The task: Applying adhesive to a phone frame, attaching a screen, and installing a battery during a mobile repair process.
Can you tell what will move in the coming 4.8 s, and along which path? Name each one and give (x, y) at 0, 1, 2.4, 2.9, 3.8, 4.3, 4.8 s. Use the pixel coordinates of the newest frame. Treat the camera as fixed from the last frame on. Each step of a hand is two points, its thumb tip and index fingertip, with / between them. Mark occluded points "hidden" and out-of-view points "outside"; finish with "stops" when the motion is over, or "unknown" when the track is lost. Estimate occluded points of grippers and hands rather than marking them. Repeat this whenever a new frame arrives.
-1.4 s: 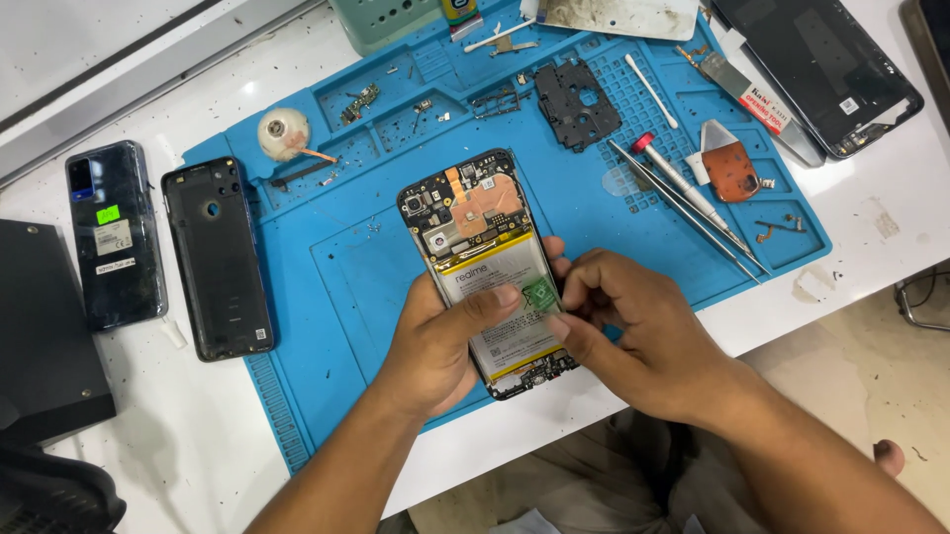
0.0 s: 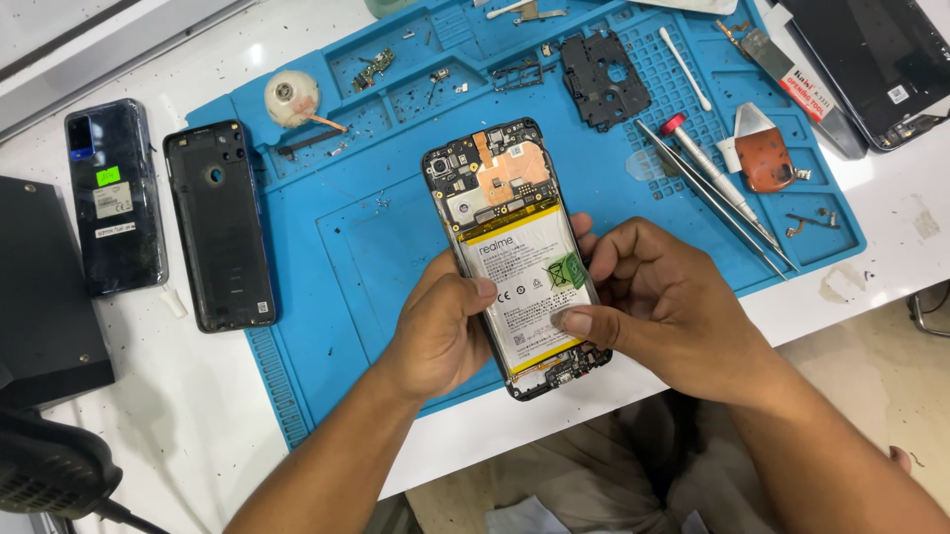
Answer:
opened smartphone with exposed battery: (515, 258) (511, 253) (541, 295) (546, 296) (550, 301) stops
left hand: (504, 287)/(558, 217) (517, 266)/(552, 216) (528, 287)/(568, 273) (536, 297)/(577, 272) (544, 299)/(586, 273) (541, 301)/(578, 281) (545, 303)/(581, 286)
right hand: (567, 321)/(604, 287) (574, 309)/(591, 275) (602, 262)/(587, 257) (590, 268)/(586, 247) (594, 267)/(585, 254) (588, 261)/(579, 253) (594, 264)/(596, 272)

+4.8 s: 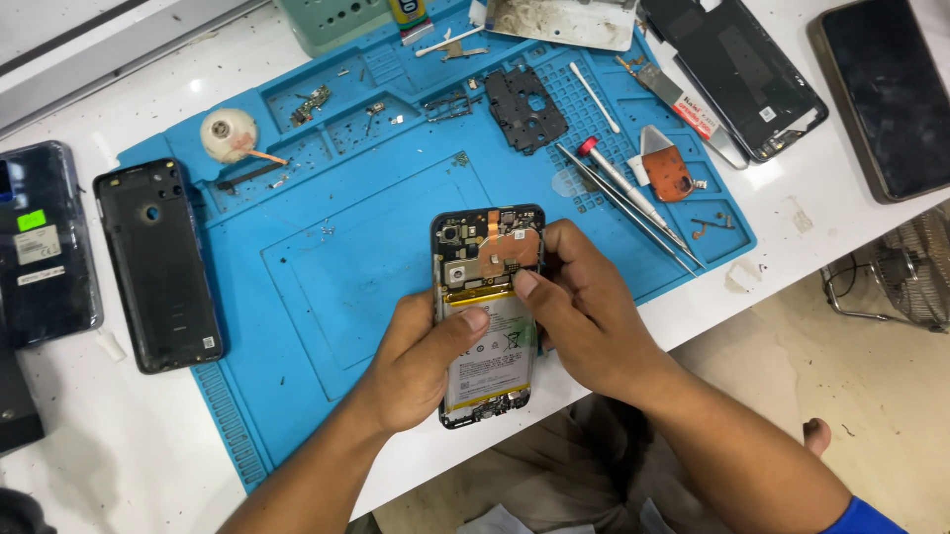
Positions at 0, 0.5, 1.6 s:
opened smartphone with exposed battery: (488, 316) (489, 315) (405, 257)
left hand: (482, 313)/(516, 295) (482, 314)/(520, 290) (377, 250)/(422, 197)
right hand: (523, 274)/(526, 281) (528, 277)/(524, 278) (509, 318)/(511, 289)

